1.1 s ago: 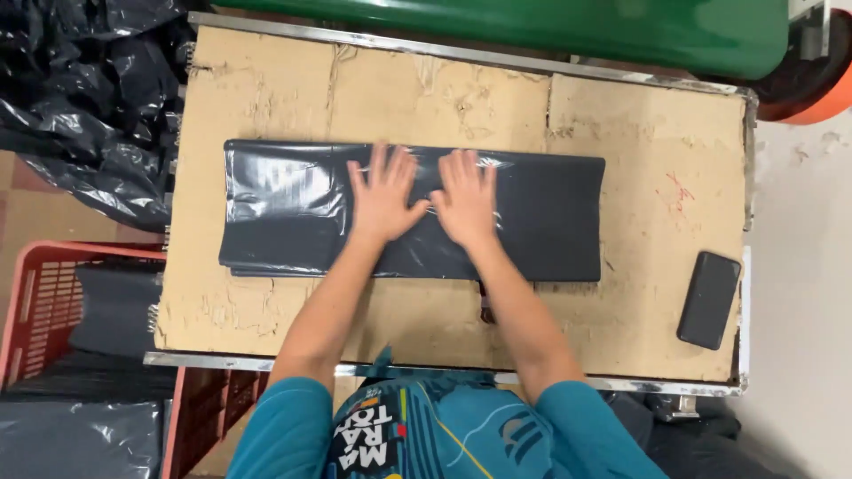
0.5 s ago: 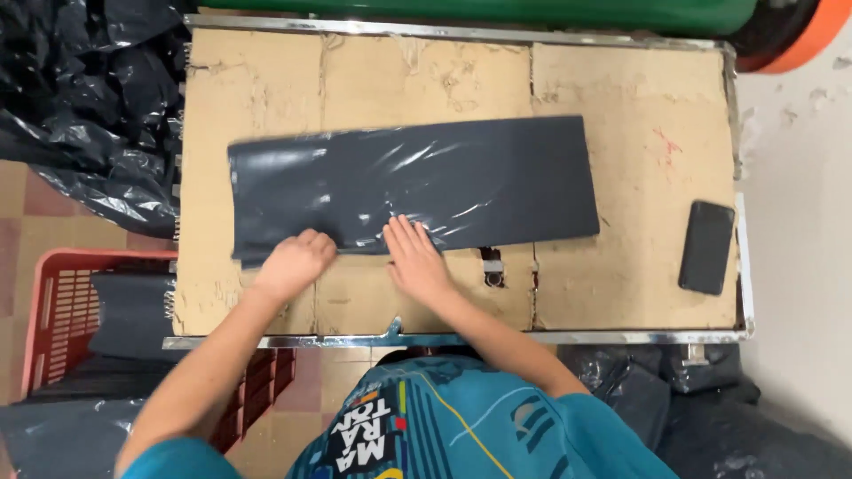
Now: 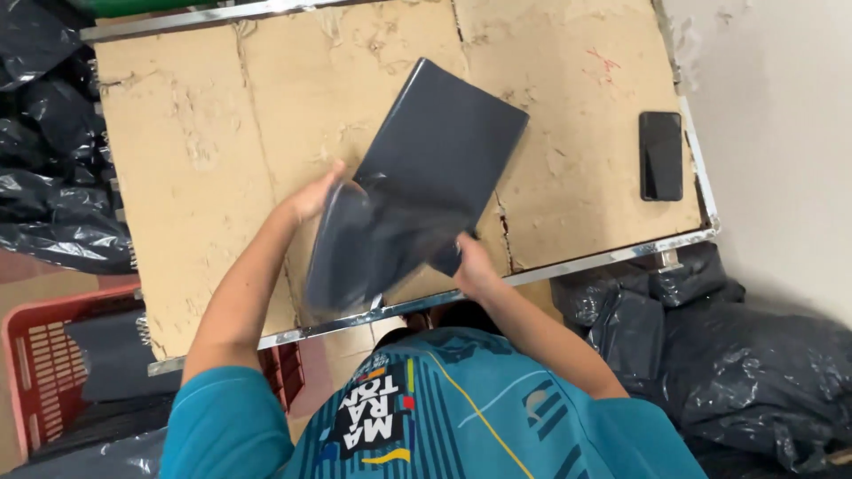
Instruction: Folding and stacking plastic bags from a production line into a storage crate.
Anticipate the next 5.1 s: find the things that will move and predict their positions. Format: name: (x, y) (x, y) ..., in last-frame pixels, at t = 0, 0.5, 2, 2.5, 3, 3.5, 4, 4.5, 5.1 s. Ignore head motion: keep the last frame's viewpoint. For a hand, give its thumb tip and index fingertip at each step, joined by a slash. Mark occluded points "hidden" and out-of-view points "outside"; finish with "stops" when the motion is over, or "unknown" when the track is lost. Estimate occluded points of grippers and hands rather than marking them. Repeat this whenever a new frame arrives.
stack of flat black plastic bags: (415, 186) (435, 169) (385, 82) (264, 110) (303, 182) (186, 339) stops
left hand: (363, 155)/(369, 184) (322, 188)/(321, 196) (308, 95)/(284, 74) (182, 112)/(171, 105) (253, 185)/(214, 179) (264, 239)/(244, 226) (260, 253)/(240, 240) (446, 198)/(437, 192) (452, 196)/(444, 201)
right hand: (450, 232)/(437, 232) (462, 236)/(460, 237) (433, 164)/(438, 133) (346, 122)/(346, 103) (377, 190)/(367, 147) (350, 209)/(337, 182) (468, 162)/(468, 138) (577, 155)/(584, 132) (580, 153)/(587, 129)

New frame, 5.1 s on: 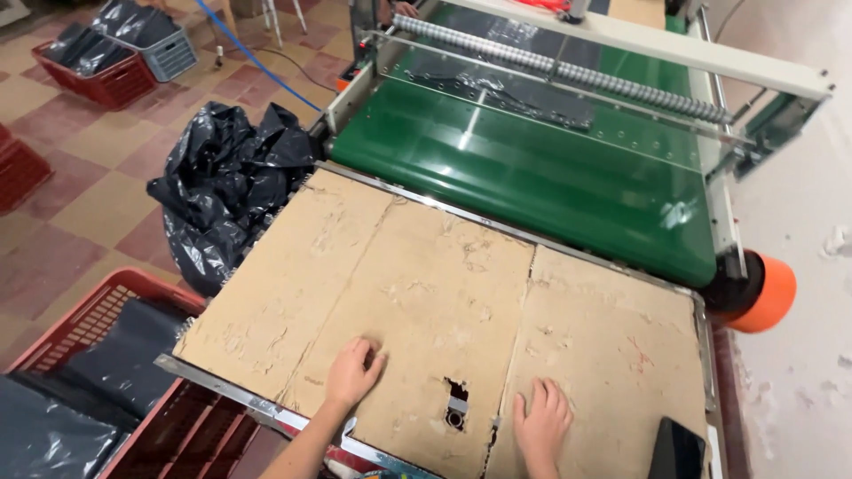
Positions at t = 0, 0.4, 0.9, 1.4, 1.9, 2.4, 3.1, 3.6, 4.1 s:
left hand: (383, 354)/(375, 355) (380, 352)/(373, 352) (377, 336)/(367, 345) (323, 308)/(315, 319) (320, 306)/(313, 318) (321, 305)/(312, 317) (322, 304)/(313, 317) (320, 305)/(312, 318) (376, 285)/(371, 291)
right hand: (519, 396)/(535, 379) (518, 396)/(535, 380) (514, 395)/(533, 380) (507, 373)/(526, 364) (504, 369)/(521, 360) stops

